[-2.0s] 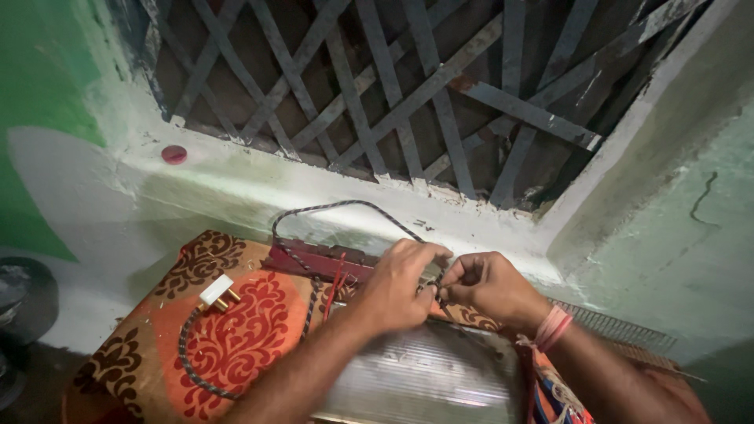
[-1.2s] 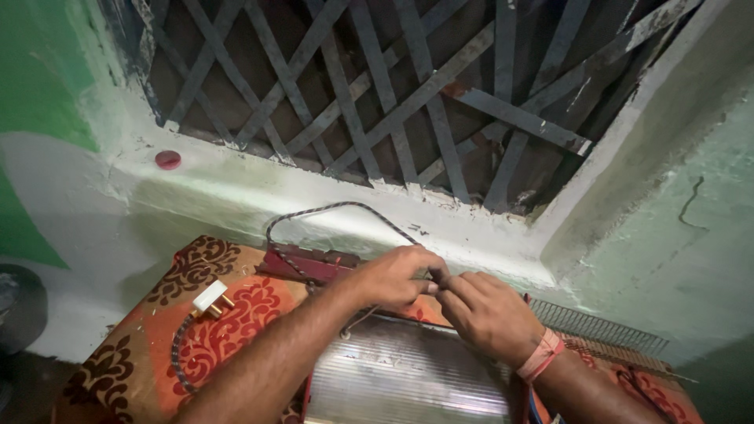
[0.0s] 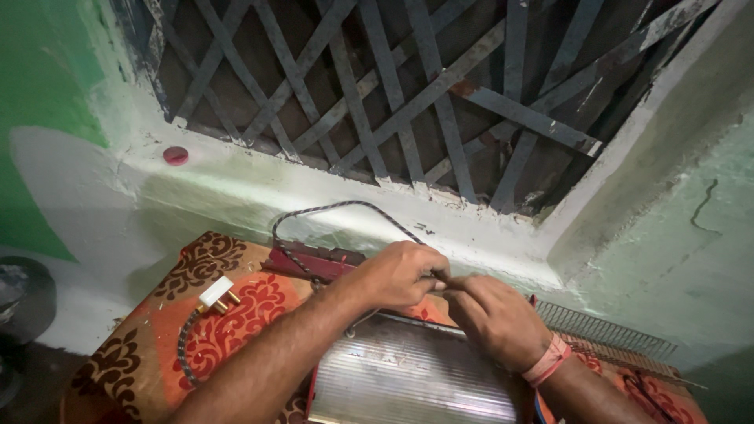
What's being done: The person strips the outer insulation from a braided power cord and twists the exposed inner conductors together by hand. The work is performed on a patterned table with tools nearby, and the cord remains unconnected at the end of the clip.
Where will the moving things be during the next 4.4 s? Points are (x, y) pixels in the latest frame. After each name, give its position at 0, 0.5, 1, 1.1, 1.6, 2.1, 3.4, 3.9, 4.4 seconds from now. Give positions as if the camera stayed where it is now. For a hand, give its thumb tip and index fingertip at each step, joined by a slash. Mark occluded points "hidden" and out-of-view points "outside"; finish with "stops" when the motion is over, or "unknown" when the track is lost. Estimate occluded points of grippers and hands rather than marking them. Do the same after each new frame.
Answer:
left hand: (439, 286)/(442, 279) (435, 285)/(439, 282) (435, 288)/(437, 282) (436, 286)/(437, 281) (438, 284)/(438, 278) (437, 293)/(433, 285) (436, 285)/(427, 282) (432, 297)/(430, 291) (432, 313)/(426, 294)
right hand: (455, 311)/(446, 292) (453, 309)/(452, 298) (450, 313)/(449, 304) (452, 313)/(450, 303) (451, 300)/(450, 293) (453, 296)/(454, 289) (454, 293)/(456, 286) (455, 288)/(444, 280) (447, 301)/(440, 292)

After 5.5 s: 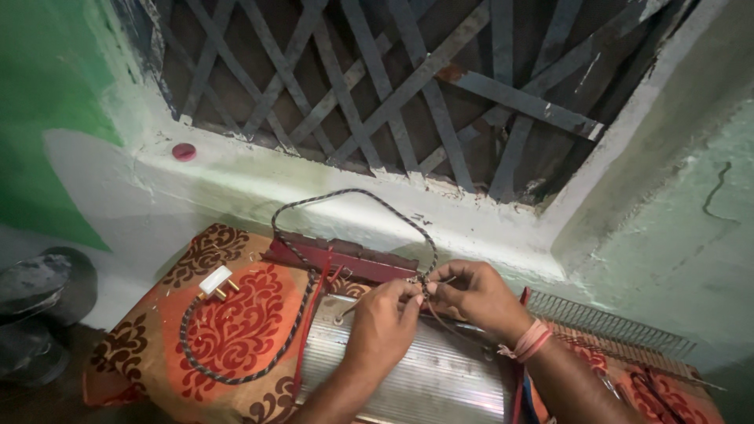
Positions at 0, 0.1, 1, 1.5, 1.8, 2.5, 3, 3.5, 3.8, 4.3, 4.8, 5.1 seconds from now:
right hand: (433, 289)/(428, 287) (433, 288)/(427, 287) (438, 288)/(434, 289) (436, 287)/(432, 286) (437, 287)/(432, 286) (438, 285)/(432, 283) (432, 276)/(435, 290) (432, 279)/(434, 281) (443, 289)/(442, 283) stops

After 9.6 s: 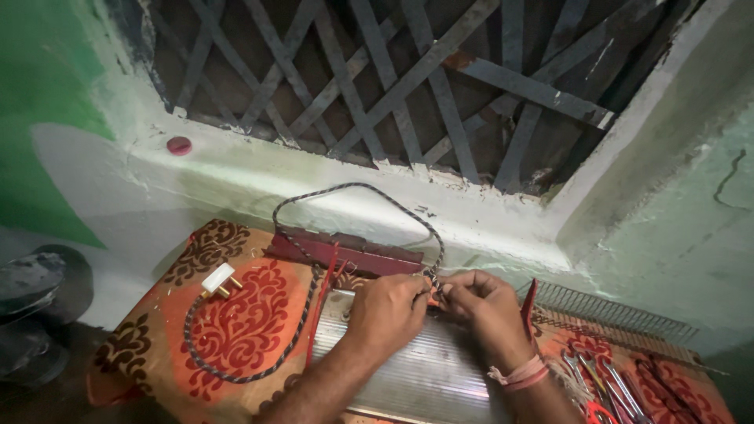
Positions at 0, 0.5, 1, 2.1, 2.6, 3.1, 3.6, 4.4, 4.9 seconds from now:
black braided power cord with white plug: (356, 184) (367, 181) (373, 180) (369, 178) (362, 176) (359, 178) (361, 176) stops
left hand: (426, 292)/(427, 288) (430, 298)/(430, 295) (430, 290)/(457, 285) (438, 267)/(437, 263) (432, 264)/(434, 259) (431, 271)/(443, 266) stops
right hand: (450, 286)/(447, 288) (441, 296)/(440, 294) (449, 304)/(456, 295) (450, 293)/(450, 285) (451, 278)/(446, 271) (458, 278)/(460, 268) (458, 279)/(454, 269) (449, 284)/(453, 277) (448, 283)/(448, 277)

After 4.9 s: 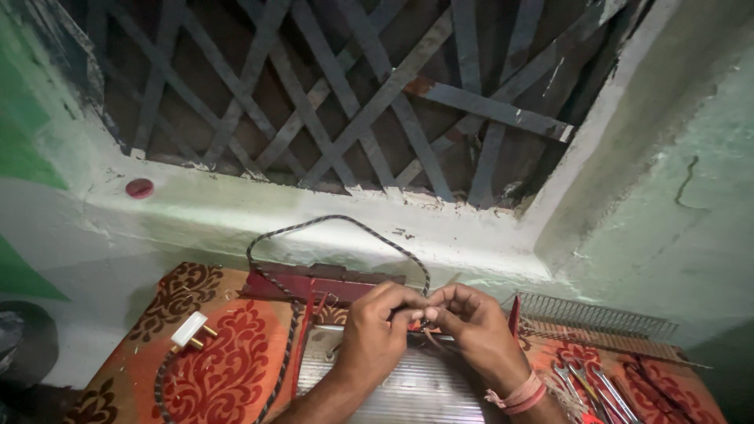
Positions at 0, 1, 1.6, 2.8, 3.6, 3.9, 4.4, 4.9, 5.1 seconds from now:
left hand: (411, 308)/(418, 300) (405, 325)/(405, 275) (410, 306)/(407, 275) (405, 309)/(414, 282) (415, 301)/(420, 297) (419, 304)/(421, 294) (412, 300)/(417, 293) stops

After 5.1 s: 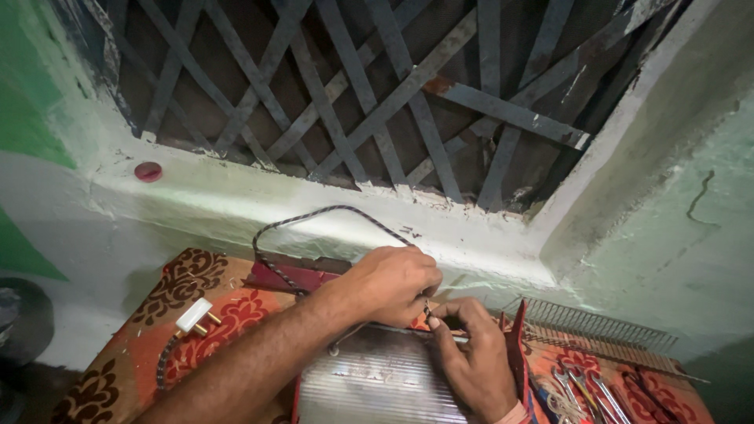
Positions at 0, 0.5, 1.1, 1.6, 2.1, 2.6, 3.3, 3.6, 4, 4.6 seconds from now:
left hand: (422, 300)/(422, 293) (420, 301)/(424, 293) (424, 301)/(423, 294) (422, 303)/(423, 291) (422, 304)/(420, 288) (419, 302)/(417, 290) (423, 305)/(410, 295) (421, 309)/(406, 299) (419, 309)/(406, 295) (410, 310)/(409, 292)

